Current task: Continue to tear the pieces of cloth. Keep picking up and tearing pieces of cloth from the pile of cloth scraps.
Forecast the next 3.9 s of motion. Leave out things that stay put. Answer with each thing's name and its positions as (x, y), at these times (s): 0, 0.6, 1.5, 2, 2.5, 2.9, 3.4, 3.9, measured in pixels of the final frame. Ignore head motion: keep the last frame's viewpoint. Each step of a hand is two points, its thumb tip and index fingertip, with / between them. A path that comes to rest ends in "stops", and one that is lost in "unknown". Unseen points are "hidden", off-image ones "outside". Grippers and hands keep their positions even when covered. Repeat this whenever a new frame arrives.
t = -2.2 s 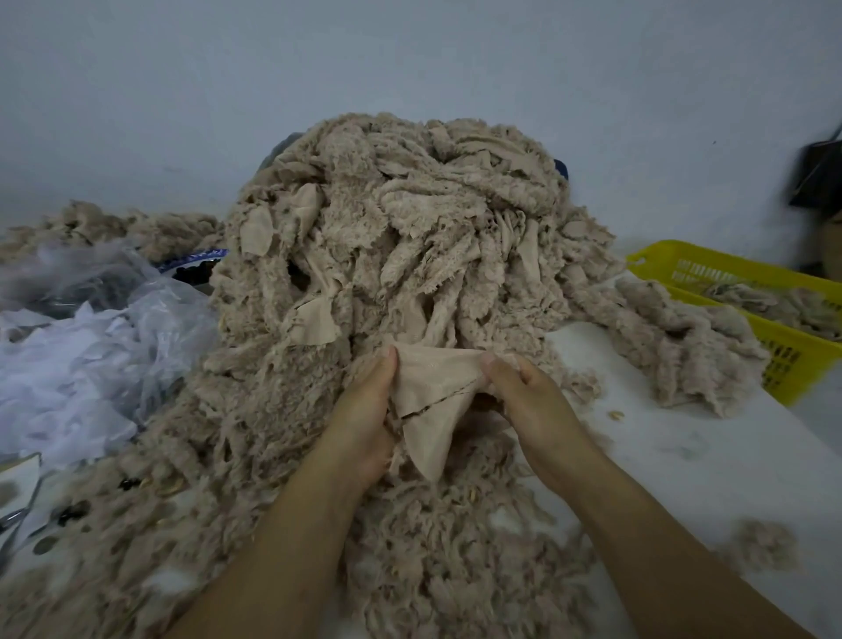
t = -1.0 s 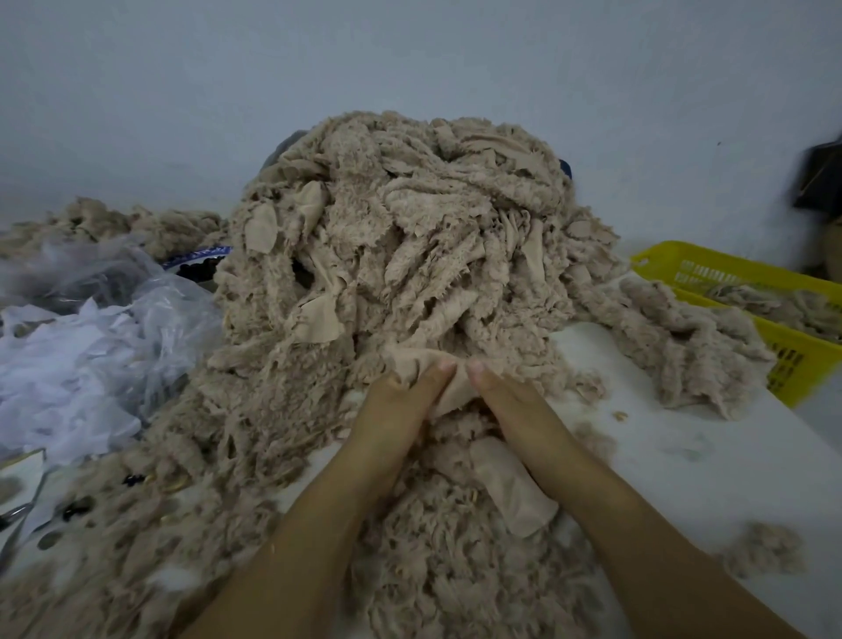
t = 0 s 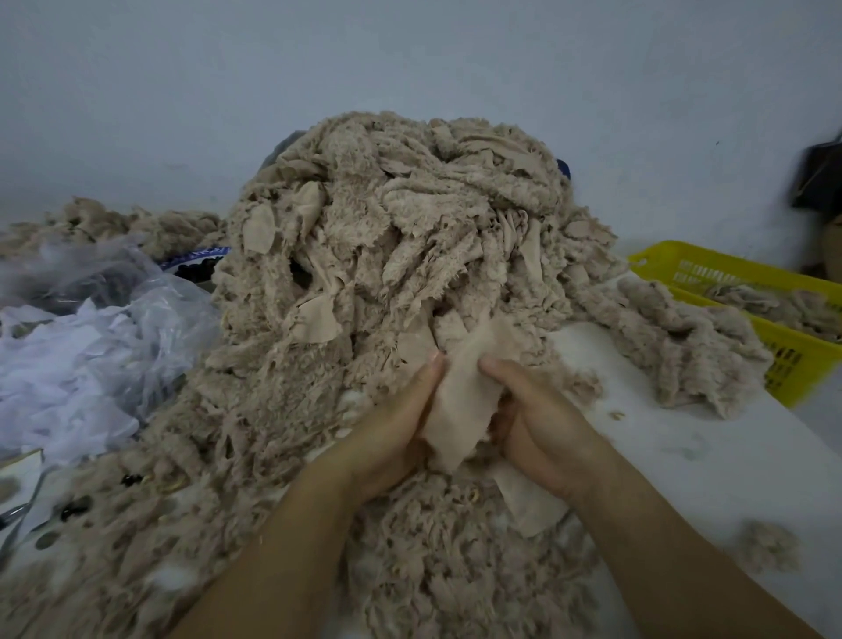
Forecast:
beige plush cloth piece: (467, 395) (409, 416) (450, 398) (427, 437) (449, 402) (425, 394) (442, 413) (473, 407)
left hand: (449, 352)/(483, 372) (404, 339)/(421, 336) (457, 367)/(450, 383) (444, 377)/(462, 385) (418, 353)/(434, 361) (409, 338)/(438, 347) (431, 347)/(429, 384) (460, 351)/(470, 373)
right hand: (477, 358)/(446, 361) (456, 364)/(413, 372) (517, 349)/(514, 397) (454, 395)/(452, 402) (539, 341)/(515, 353) (529, 331)/(509, 338) (457, 368)/(472, 396) (493, 340)/(480, 351)

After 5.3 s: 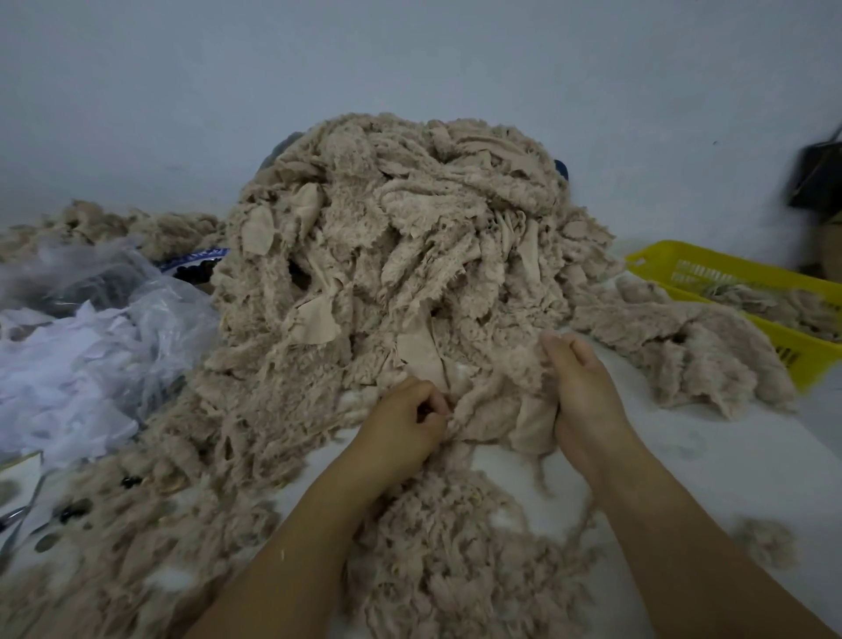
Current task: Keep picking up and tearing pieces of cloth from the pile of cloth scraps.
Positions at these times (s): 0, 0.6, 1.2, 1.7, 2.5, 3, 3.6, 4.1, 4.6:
beige plush cloth piece: (513, 402) (499, 414) (487, 393) (463, 435) (419, 368) (459, 394) (448, 391) (506, 389) (484, 388)
left hand: (436, 411)/(441, 420) (480, 372)/(470, 392) (372, 348)/(400, 340) (443, 353)/(471, 373) (434, 347)/(465, 350) (359, 331)/(376, 376) (436, 354)/(450, 350) (355, 330)/(402, 350) (464, 361)/(475, 370)
right hand: (538, 330)/(538, 357) (502, 338)/(496, 365) (562, 321)/(545, 349) (454, 378)/(435, 390) (426, 412)/(430, 402) (495, 345)/(456, 367) (445, 394)/(431, 390) (540, 316)/(512, 344) (490, 357)/(468, 356)

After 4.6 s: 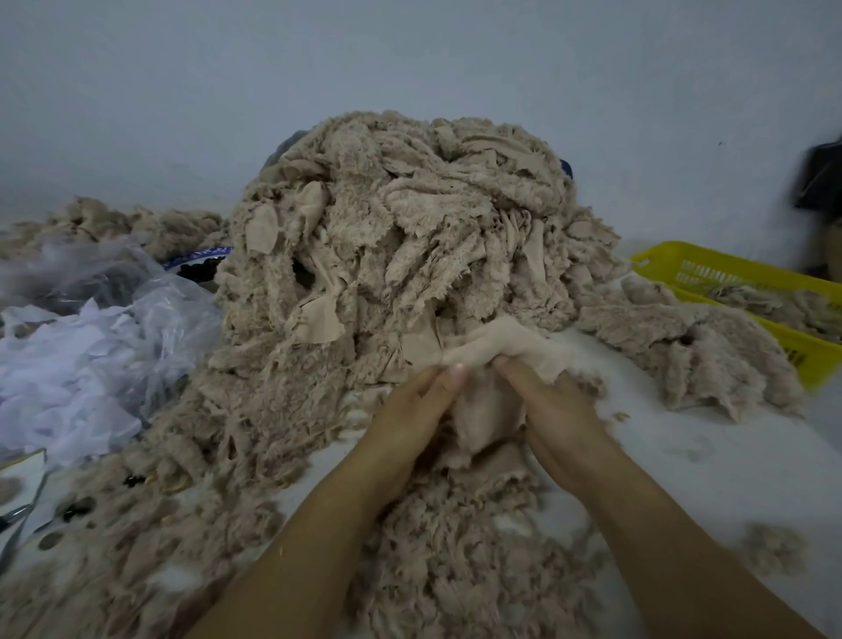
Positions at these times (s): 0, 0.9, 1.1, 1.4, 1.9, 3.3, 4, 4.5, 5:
beige plush cloth piece: (489, 389) (533, 376) (518, 384) (488, 385) (454, 409) (695, 337) stops
beige plush cloth piece: hidden hidden hidden hidden hidden (460, 381) (484, 415) (440, 429) (446, 394)
left hand: (469, 362)/(480, 371) (380, 343)/(395, 341) (500, 390)/(494, 363) (440, 359)/(446, 383) (428, 349)/(454, 360) (455, 391)/(454, 372) (460, 346)/(477, 382) (452, 370)/(472, 383) (394, 338)/(412, 355)
right hand: (496, 357)/(473, 357) (549, 353)/(531, 347) (534, 335)/(514, 339) (558, 332)/(545, 321) (446, 379)/(445, 373) (478, 375)/(468, 395) (479, 353)/(483, 373) (452, 384)/(439, 365) (510, 332)/(492, 360)

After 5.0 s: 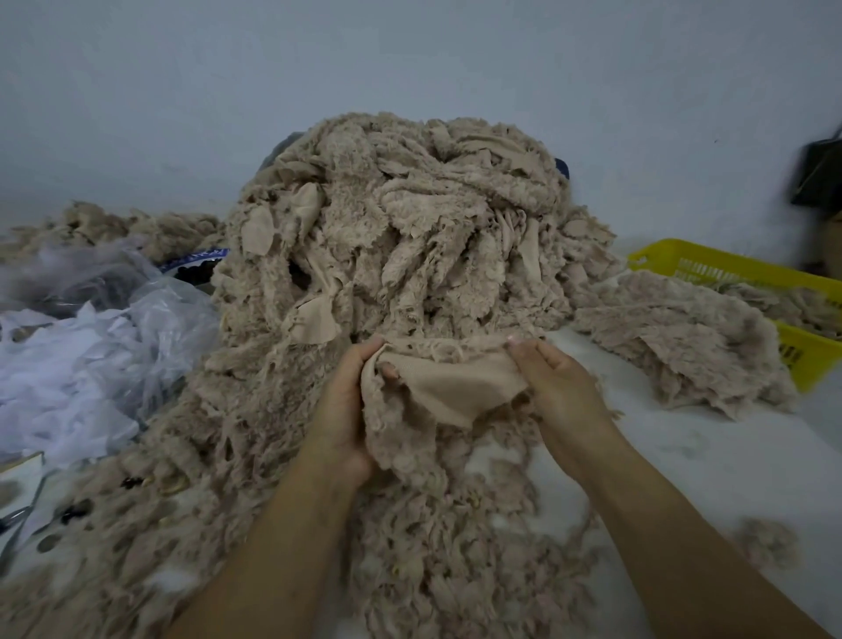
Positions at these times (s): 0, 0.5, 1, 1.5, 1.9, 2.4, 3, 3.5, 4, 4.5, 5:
beige plush cloth piece: (441, 393) (405, 376) (435, 363) (450, 380) (455, 391) (751, 332) (690, 338) stops
long beige plush cloth strip: (316, 312) (316, 312) (316, 312) (316, 312) (316, 312) (316, 312) (316, 312) (341, 314) (402, 330) (420, 341) (423, 364)
left hand: (389, 338)/(407, 354) (376, 329)/(416, 333) (387, 331)/(396, 337) (429, 354)/(444, 354) (431, 348)/(451, 350) (403, 383)/(399, 363) (420, 364)/(443, 382) (343, 331)/(347, 357) (494, 393)/(499, 394) (476, 383)/(478, 403) (418, 347)/(421, 357)
right hand: (504, 330)/(486, 358) (474, 348)/(455, 346) (488, 349)/(464, 359) (506, 329)/(459, 362) (450, 382)/(443, 379) (524, 334)/(491, 354) (474, 368)/(458, 385) (467, 373)/(453, 399) (478, 365)/(477, 375) (476, 357)/(474, 387) (473, 364)/(477, 397)

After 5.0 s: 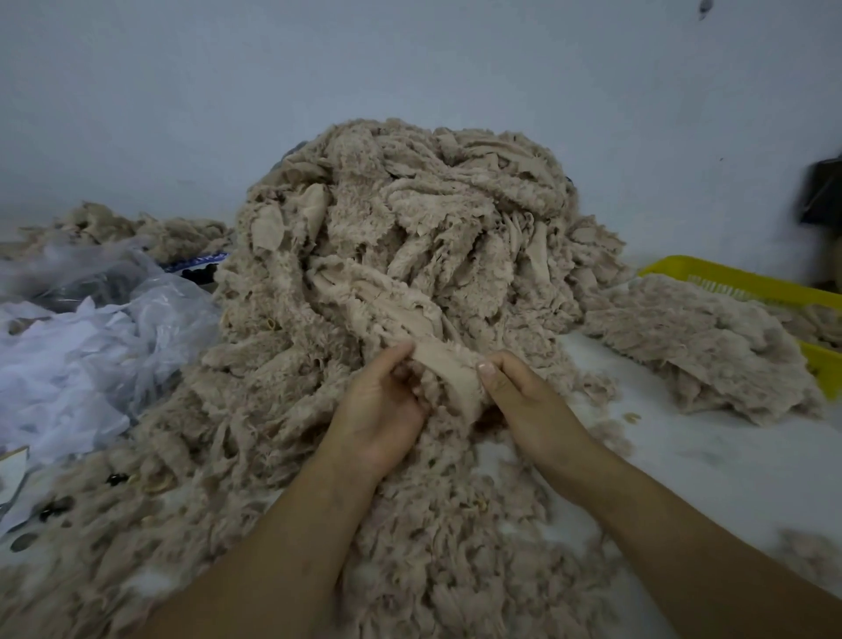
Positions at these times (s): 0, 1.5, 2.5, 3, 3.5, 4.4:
long beige plush cloth strip: (428, 356) (440, 392) (448, 379) (425, 397) (403, 385) (450, 367)
left hand: (422, 342)/(425, 351) (415, 336)/(460, 367) (420, 335)/(458, 358) (333, 316)/(384, 309) (343, 324)/(395, 310) (405, 323)/(431, 329)
right hand: (480, 359)/(484, 394) (518, 333)/(526, 295) (508, 343)/(467, 334) (549, 335)/(516, 359) (443, 397)/(464, 419) (520, 325)/(490, 357)

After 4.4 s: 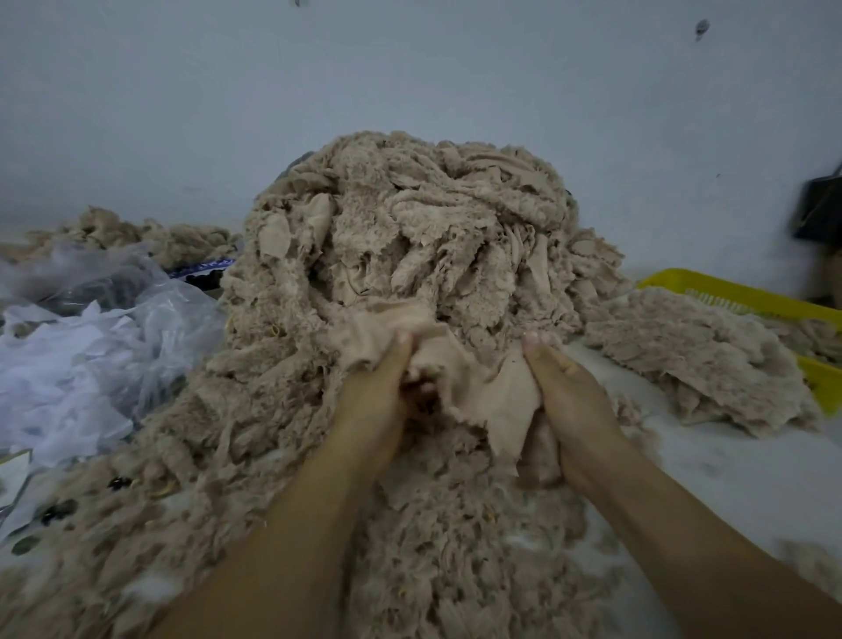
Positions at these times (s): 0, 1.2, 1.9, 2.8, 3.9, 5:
long beige plush cloth strip: (454, 375) (409, 353) (461, 420) (456, 402) (704, 347) (704, 347)
left hand: (409, 332)/(434, 338) (366, 335)/(387, 343) (481, 406)/(499, 415) (457, 355)/(455, 357) (406, 369)/(407, 363) (431, 353)/(439, 375)
right hand: (523, 336)/(493, 367) (484, 353)/(453, 370) (461, 377)/(452, 393) (452, 384)/(455, 390) (530, 358)/(520, 352) (508, 363)/(498, 357)

